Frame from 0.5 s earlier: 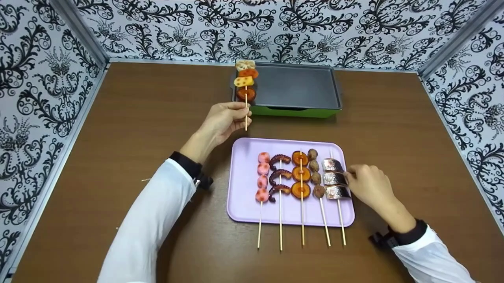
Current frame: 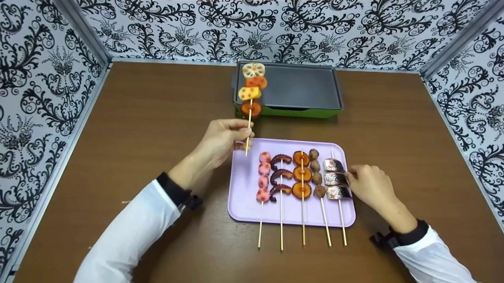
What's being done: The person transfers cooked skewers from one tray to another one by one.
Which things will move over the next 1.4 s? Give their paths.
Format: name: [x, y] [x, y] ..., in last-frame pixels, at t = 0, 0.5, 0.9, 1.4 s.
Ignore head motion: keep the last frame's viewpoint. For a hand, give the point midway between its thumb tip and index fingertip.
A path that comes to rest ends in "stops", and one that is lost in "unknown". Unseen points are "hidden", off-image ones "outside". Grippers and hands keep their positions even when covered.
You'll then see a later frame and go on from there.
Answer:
mixed vegetable skewer with lotus root: [250, 94] [247, 127] [244, 159] [244, 176]
left hand: [254, 130] [249, 170] [247, 202] [248, 218]

